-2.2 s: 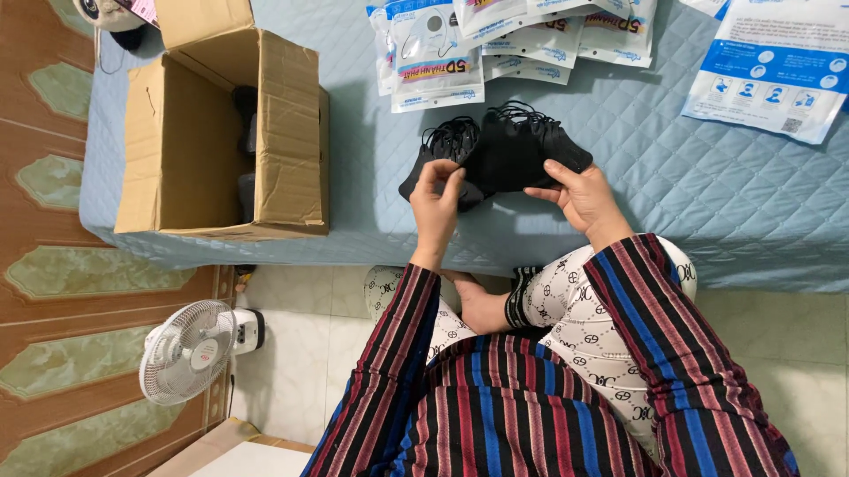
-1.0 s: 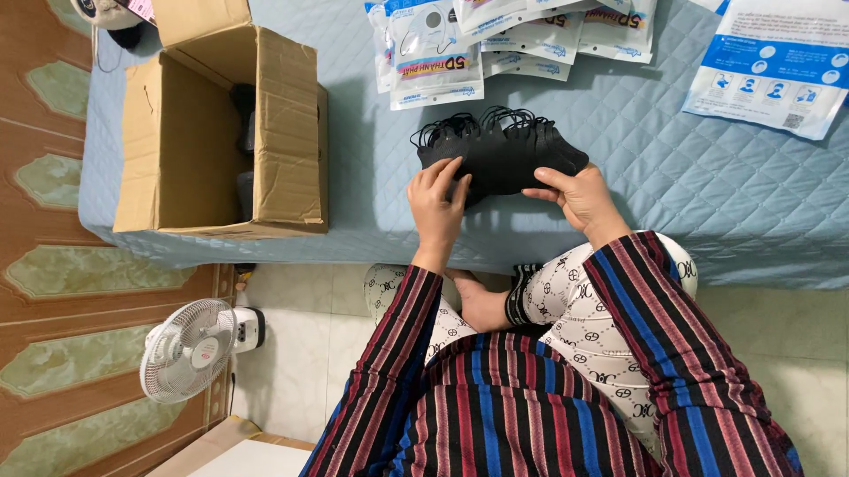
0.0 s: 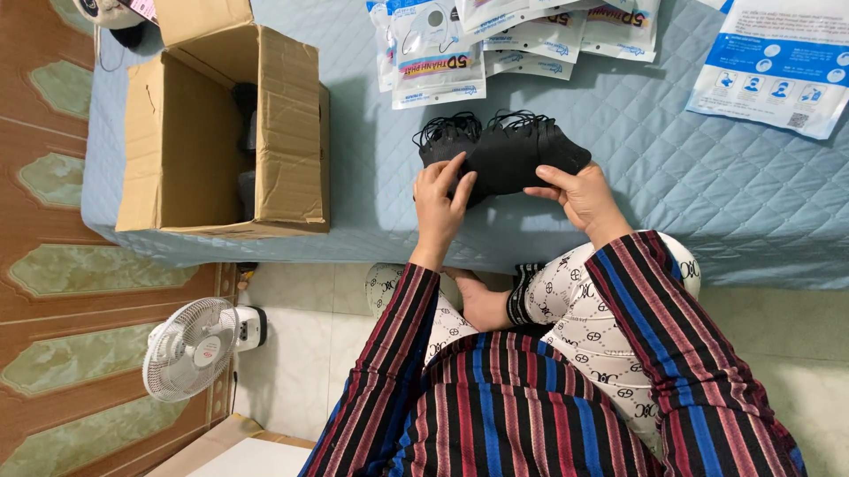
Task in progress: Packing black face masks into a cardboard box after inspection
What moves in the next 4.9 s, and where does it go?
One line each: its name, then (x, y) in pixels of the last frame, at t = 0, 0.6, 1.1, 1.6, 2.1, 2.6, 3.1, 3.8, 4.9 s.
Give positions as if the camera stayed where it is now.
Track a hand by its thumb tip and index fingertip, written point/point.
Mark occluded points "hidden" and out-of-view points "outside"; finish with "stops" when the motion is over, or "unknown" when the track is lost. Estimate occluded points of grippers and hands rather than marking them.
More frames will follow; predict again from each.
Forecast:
stack of black face masks: (507, 159) (510, 154) (512, 155) (522, 147) (502, 159) (502, 155) (499, 160) (458, 172) (478, 176)
left hand: (473, 174)/(463, 154) (437, 170)/(434, 166) (461, 171)/(453, 156) (439, 176)/(434, 168) (465, 173)/(465, 161) (444, 171)/(442, 165) (434, 171)/(424, 161) (439, 177)/(413, 169) (483, 197)/(455, 162)
right hand: (539, 173)/(545, 157) (550, 165)/(557, 151) (549, 170)/(553, 157) (580, 137)/(569, 139) (551, 162)/(537, 161) (566, 155)/(552, 153) (554, 153)/(537, 153) (500, 168)/(519, 144) (489, 203)/(496, 151)

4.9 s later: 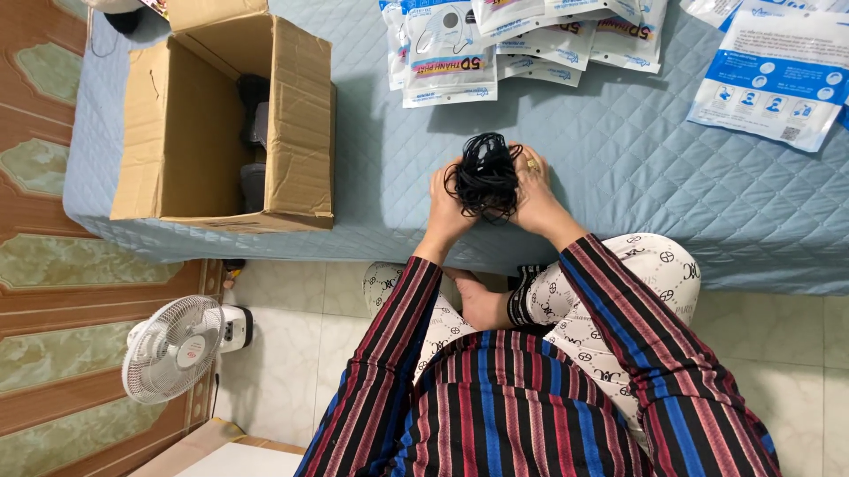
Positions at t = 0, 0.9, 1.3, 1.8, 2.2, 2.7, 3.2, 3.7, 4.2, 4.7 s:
stack of black face masks: (487, 176) (511, 213) (522, 196) (498, 189) (499, 189) (500, 190) (499, 188) (495, 179) (485, 180) (481, 186)
blue and white plastic mask pouch: (775, 77) (775, 77) (775, 77) (784, 65) (630, 180) (637, 179) (692, 179) (691, 189) (702, 48) (587, 138)
left hand: (491, 197)/(464, 161) (520, 199)/(515, 157) (520, 198)/(509, 180) (492, 188)/(488, 175) (502, 185)/(490, 177) (499, 187)/(488, 180) (494, 192)/(490, 177) (488, 198)/(481, 178) (483, 188)/(469, 162) (481, 194)/(474, 177)
right hand: (497, 202)/(505, 152) (515, 215)/(512, 189) (600, 160)/(611, 127) (763, 128)/(760, 141) (693, 180)/(662, 176) (567, 166)/(549, 159) (638, 135)/(627, 147) (626, 177)/(623, 157) (777, 30)/(792, 42) (554, 161)/(564, 162)

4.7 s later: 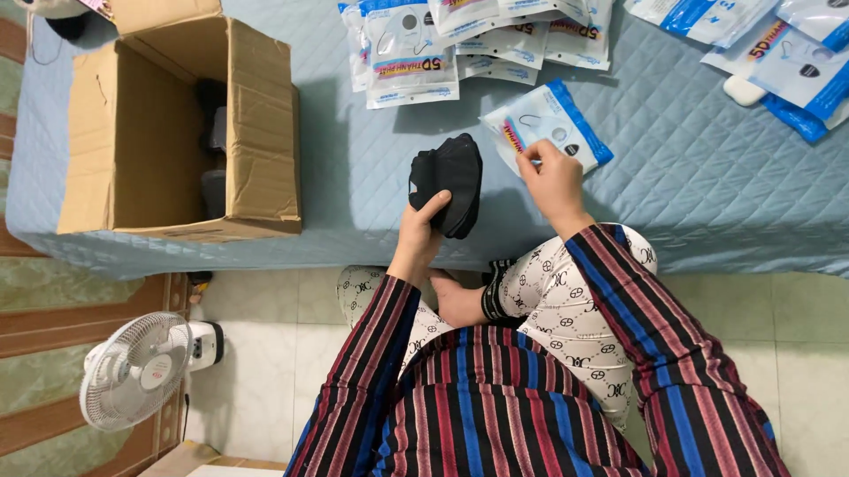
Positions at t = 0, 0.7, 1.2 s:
stack of black face masks: (448, 183) (472, 195) (481, 215)
blue and white plastic mask pouch: (547, 133) (525, 137) (507, 156)
left hand: (449, 191)/(441, 175) (477, 198)/(454, 182) (492, 195)/(485, 189)
right hand: (518, 156)/(527, 157) (500, 170)/(506, 175) (481, 188)/(489, 191)

